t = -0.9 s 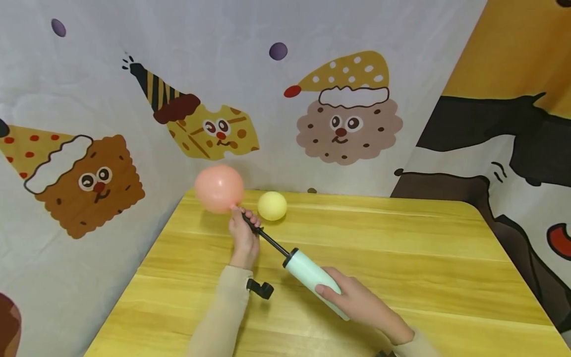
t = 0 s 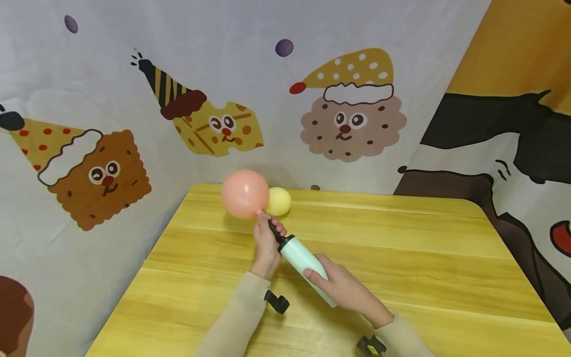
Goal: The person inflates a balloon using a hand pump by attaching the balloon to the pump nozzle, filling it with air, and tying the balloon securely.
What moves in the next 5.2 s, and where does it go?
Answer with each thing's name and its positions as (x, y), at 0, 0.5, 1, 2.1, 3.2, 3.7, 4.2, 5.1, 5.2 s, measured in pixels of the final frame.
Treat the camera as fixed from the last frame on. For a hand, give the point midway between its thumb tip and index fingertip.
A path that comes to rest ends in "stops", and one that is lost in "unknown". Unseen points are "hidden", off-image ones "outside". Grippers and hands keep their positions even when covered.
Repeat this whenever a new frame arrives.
pink balloon: (245, 193) (225, 187) (234, 177) (290, 187) (335, 209) (333, 208) (343, 206) (364, 194) (361, 192)
mint green hand pump: (300, 260) (301, 264) (352, 256) (416, 254) stops
left hand: (267, 215) (250, 209) (257, 208) (280, 227) (321, 246) (332, 249) (331, 253) (328, 259) (330, 258)
right hand: (307, 266) (312, 271) (365, 266) (429, 262) (332, 241) (324, 242) (327, 238) (345, 213) (342, 213)

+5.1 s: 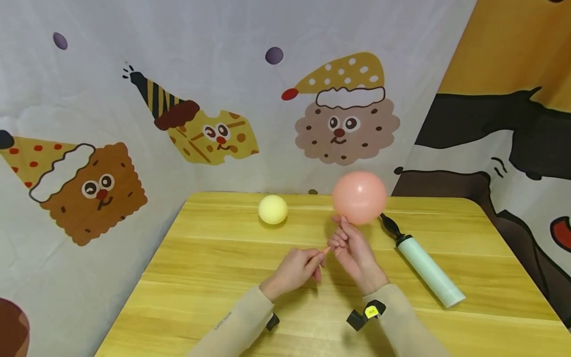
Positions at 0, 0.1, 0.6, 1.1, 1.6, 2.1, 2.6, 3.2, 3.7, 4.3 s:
pink balloon: (360, 197) (357, 195) (341, 195) (315, 211) (300, 222) (289, 232) (265, 241) (272, 243) (277, 237) (271, 242)
left hand: (326, 264) (329, 263) (322, 254) (318, 242) (321, 243) (315, 246) (293, 250) (306, 248) (308, 250) (305, 242)
right hand: (341, 217) (339, 217) (328, 228) (327, 245) (319, 254) (311, 258) (320, 258) (318, 258) (318, 256) (324, 254)

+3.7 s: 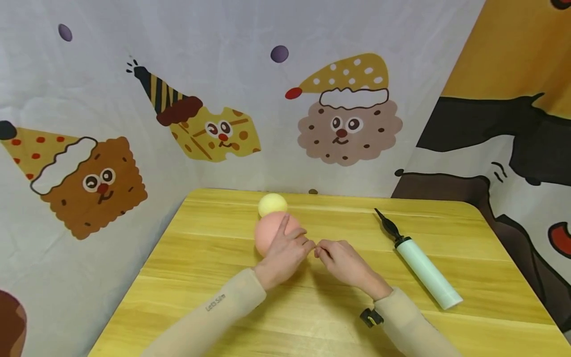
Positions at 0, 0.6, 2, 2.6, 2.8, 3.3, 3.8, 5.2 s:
pink balloon: (277, 236) (272, 241) (279, 242) (267, 234) (269, 237) (290, 269) (300, 287) (311, 264)
left hand: (308, 249) (305, 242) (317, 256) (304, 240) (306, 243) (322, 258) (329, 250) (314, 223)
right hand: (319, 255) (324, 254) (332, 262) (351, 269) (354, 260) (348, 212) (344, 204) (333, 242)

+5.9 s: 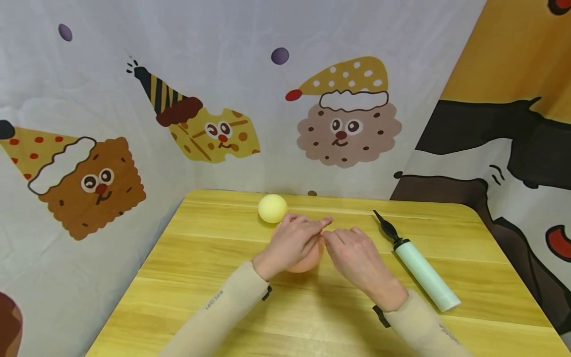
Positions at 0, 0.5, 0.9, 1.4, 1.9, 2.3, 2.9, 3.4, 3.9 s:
pink balloon: (301, 250) (293, 245) (299, 259) (309, 283) (305, 288) (304, 291) (307, 290) (311, 296) (314, 298)
left hand: (328, 228) (327, 236) (324, 236) (320, 238) (319, 246) (321, 251) (323, 250) (328, 256) (333, 262)
right hand: (327, 240) (327, 243) (332, 237) (323, 234) (320, 243) (322, 247) (325, 248) (334, 254) (336, 260)

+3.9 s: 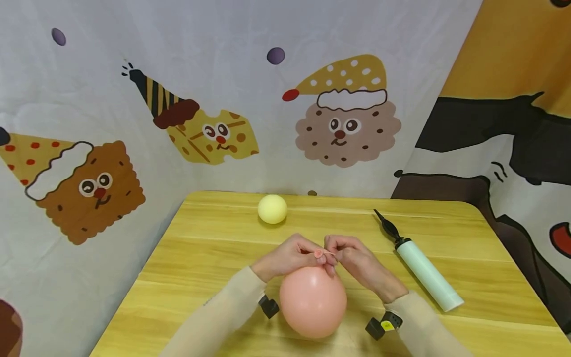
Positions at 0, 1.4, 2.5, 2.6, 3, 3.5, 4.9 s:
pink balloon: (313, 300) (315, 287) (311, 284) (311, 284) (307, 286) (298, 290) (314, 281)
left hand: (332, 264) (322, 243) (316, 241) (316, 242) (318, 243) (318, 250) (317, 256)
right hand: (335, 262) (330, 251) (329, 244) (328, 244) (327, 244) stops

